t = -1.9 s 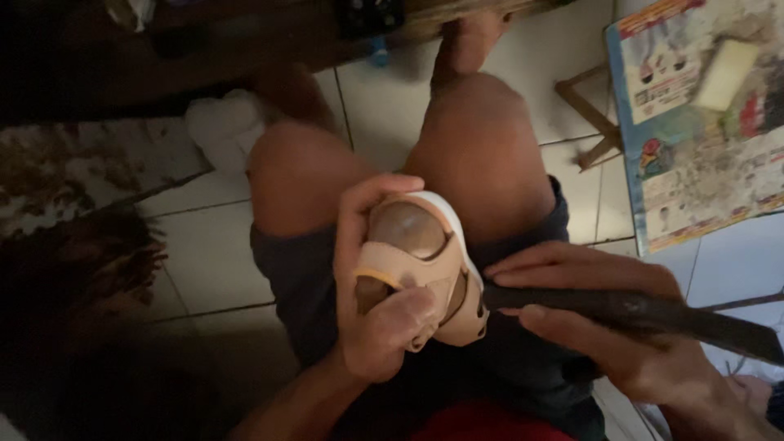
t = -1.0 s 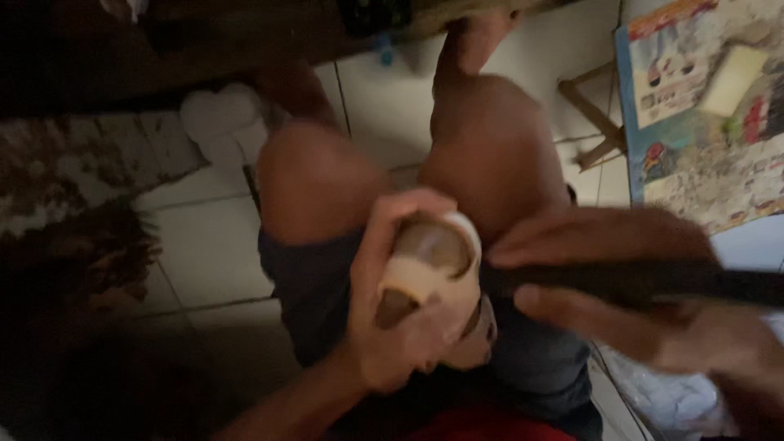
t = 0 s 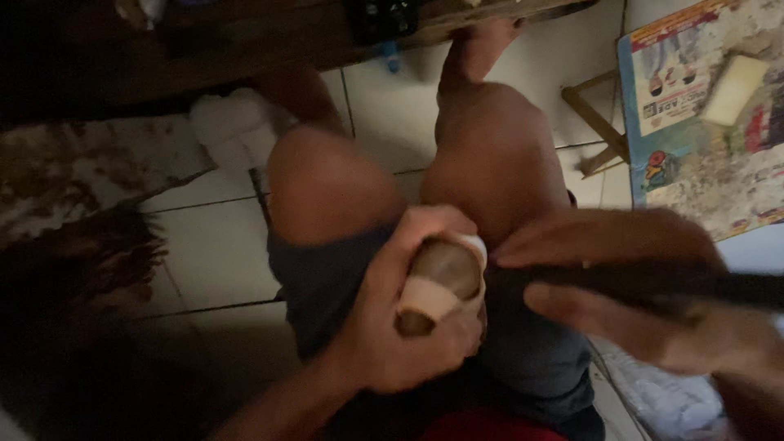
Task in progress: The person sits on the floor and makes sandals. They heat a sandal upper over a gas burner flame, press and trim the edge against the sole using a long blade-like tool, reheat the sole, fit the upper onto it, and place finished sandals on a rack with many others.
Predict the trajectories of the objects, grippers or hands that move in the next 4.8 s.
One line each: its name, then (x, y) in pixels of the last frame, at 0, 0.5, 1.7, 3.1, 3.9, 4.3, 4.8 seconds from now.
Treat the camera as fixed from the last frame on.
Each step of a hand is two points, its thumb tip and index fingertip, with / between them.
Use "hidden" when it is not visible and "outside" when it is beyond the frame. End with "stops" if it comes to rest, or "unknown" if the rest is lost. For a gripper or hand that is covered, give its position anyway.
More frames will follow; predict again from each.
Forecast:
beige sandal with white sole: (441, 282) (509, 347) (552, 403) (560, 410) (563, 291) (627, 290) outside
black cobbler's hammer with blade-like head: (643, 285) (671, 193) (692, 210) stops
left hand: (465, 321)/(463, 237) outside/(506, 253) outside/(603, 357) outside/(582, 320) (584, 320)/(574, 213) (638, 341)/(658, 227) outside/(587, 317)
right hand: (527, 295)/(501, 260) (659, 159)/(653, 143) outside/(568, 285) outside/(580, 293) (596, 374)/(725, 337) (617, 303)/(637, 204) outside/(625, 342)

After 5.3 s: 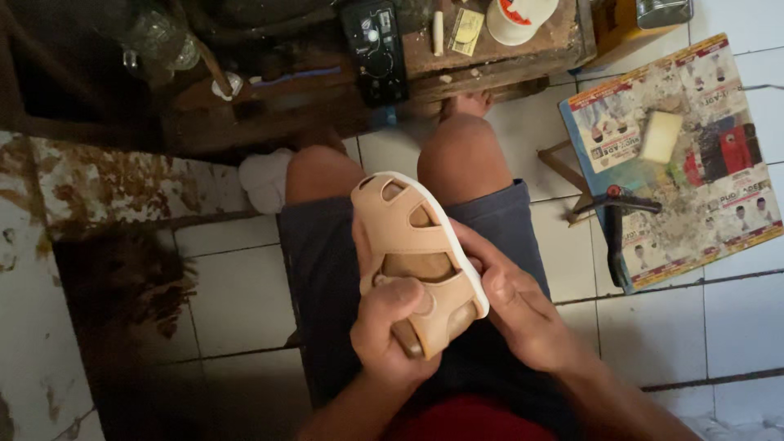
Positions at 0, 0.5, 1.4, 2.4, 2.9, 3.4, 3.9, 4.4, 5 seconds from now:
beige sandal with white sole: (416, 260) (422, 251) (430, 234) (409, 223) (419, 226) (474, 275) (500, 251) (535, 219) (628, 146)
black cobbler's hammer with blade-like head: (614, 205) (614, 205) (590, 266) (562, 230) (569, 232) (610, 214) (621, 214) stops
left hand: (403, 288)/(420, 220) (412, 259)/(410, 186) (416, 240)/(414, 183) (413, 249)/(369, 164) (417, 241)/(384, 176) (503, 302)/(465, 230) (539, 262)/(477, 219) (520, 229)/(472, 167) (501, 225)/(507, 197)
right hand: (499, 274)/(446, 230) (502, 274)/(463, 235) (576, 266)/(525, 256) (510, 258)/(483, 251) (507, 259)/(488, 245) (587, 215)/(602, 198) (567, 227)/(579, 205) (523, 271)/(551, 239) (628, 149)/(663, 147)

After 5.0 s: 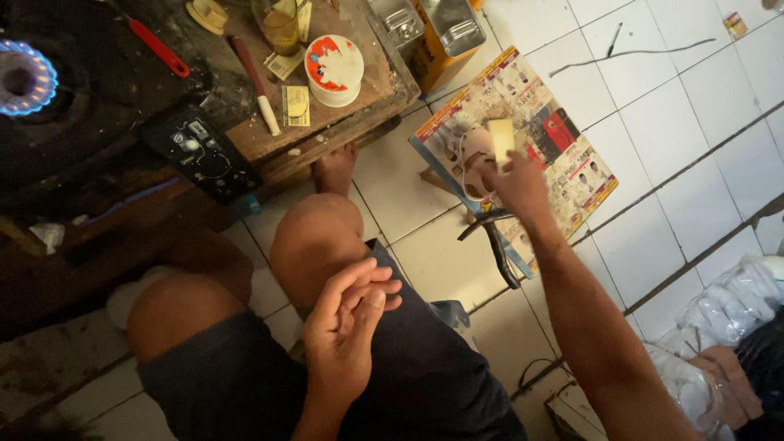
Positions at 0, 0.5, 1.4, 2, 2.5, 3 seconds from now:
beige sandal with white sole: (475, 162) (469, 154) (368, 287) outside outside outside
left hand: (377, 295)/(375, 263) (373, 295)/(375, 267) (389, 288)/(380, 247) outside/(365, 343) outside outside
right hand: (475, 166)/(501, 153) (483, 156)/(470, 161) (416, 262)/(400, 217) (412, 384)/(356, 347) outside outside

